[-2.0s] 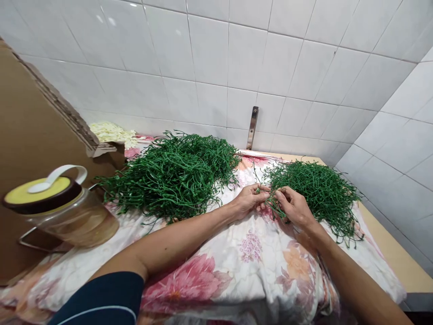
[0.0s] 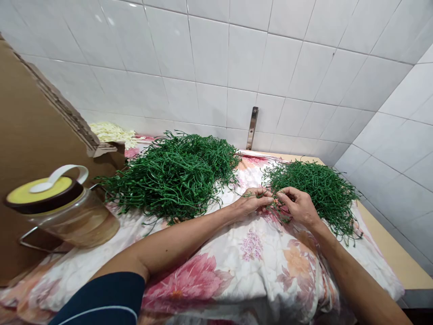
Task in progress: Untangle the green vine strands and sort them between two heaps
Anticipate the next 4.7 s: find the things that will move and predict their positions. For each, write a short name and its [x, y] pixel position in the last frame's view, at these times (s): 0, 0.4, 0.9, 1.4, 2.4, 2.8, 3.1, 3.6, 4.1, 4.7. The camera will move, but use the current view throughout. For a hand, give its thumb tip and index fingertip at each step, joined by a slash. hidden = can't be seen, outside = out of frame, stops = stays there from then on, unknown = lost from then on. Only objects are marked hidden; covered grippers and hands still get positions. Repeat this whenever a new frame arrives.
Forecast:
small tangle of green vine strands: [272, 202] [270, 201] [261, 193] [259, 193] [259, 197] [264, 200] [266, 200] [269, 205] [267, 206] [268, 202]
left hand: [277, 200]/[272, 201] [277, 202]/[268, 207] [274, 192]/[265, 195] [274, 190]/[265, 196] [271, 188]/[261, 196] [272, 190]/[266, 197] [275, 194]/[268, 200] [277, 196]/[269, 203] stops
right hand: [279, 194]/[278, 197] [278, 194]/[277, 196] [286, 188]/[285, 184] [287, 190]/[286, 191] [263, 213]/[258, 215] [282, 197]/[278, 193] [290, 189]/[287, 188] [275, 199]/[275, 202] [277, 199]/[274, 199] [275, 200]/[270, 198]

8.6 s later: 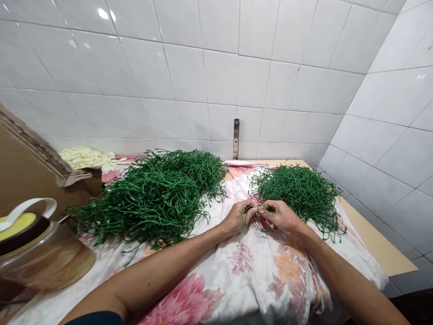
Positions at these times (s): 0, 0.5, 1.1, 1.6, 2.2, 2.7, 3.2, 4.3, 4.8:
small tangle of green vine strands: [256, 215] [256, 216] [257, 213] [255, 212] [253, 214] [258, 217] [260, 216] [242, 203] [240, 192]
left hand: [263, 209]/[258, 214] [259, 209]/[254, 216] [256, 206]/[254, 211] [250, 209]/[250, 213] [256, 207]/[249, 214] [262, 211]/[255, 219] [264, 210]/[257, 219] [252, 195]/[247, 205] [251, 188]/[248, 195]
right hand: [258, 211]/[263, 218] [261, 213]/[263, 217] [261, 207]/[264, 212] [259, 207]/[261, 212] [260, 211]/[261, 215] [265, 214]/[266, 219] [268, 213]/[265, 215] [276, 204]/[275, 206] [260, 204]/[257, 203]

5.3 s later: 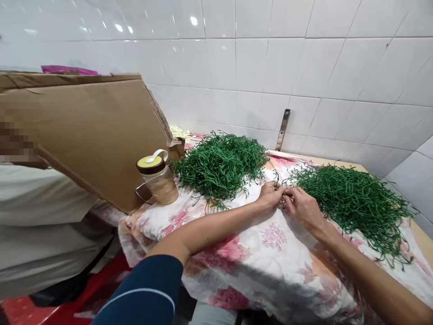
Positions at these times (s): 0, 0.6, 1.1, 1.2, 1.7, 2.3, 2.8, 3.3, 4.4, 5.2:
small tangle of green vine strands: [281, 191] [291, 175] [281, 183] [281, 184] [280, 184] [281, 188] stops
right hand: [286, 197]/[286, 196] [298, 191]/[298, 192] [293, 194]/[289, 190] [290, 194]/[287, 191] [288, 195]/[287, 205] [285, 201]/[286, 208] [291, 195]/[287, 199] [289, 199]/[288, 199] [292, 197]/[291, 194] [288, 200]/[287, 205]

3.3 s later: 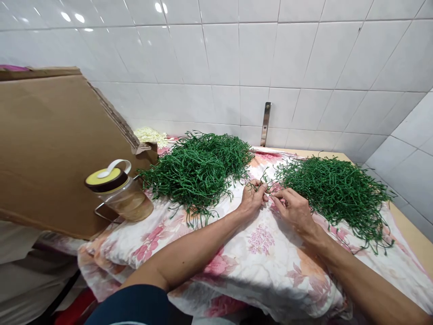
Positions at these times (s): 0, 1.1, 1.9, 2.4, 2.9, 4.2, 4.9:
small tangle of green vine strands: [265, 188] [265, 189] [267, 187] [263, 188] [259, 181] [268, 189] [268, 188]
right hand: [274, 198]/[273, 198] [276, 196]/[275, 192] [274, 199]/[273, 204] [266, 209]/[265, 213] [296, 181]/[294, 177] [281, 193]/[277, 192] [278, 196]/[276, 196]

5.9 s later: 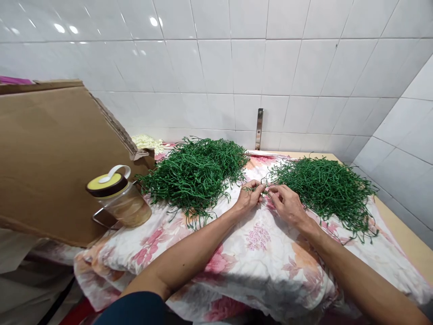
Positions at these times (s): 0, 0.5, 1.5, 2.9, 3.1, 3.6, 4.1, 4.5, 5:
right hand: [271, 193]/[268, 191] [269, 195]/[270, 204] [277, 191]/[274, 191] [282, 188]/[278, 185] [270, 197]/[265, 192] [269, 198]/[266, 196] [271, 197]/[268, 192] stops

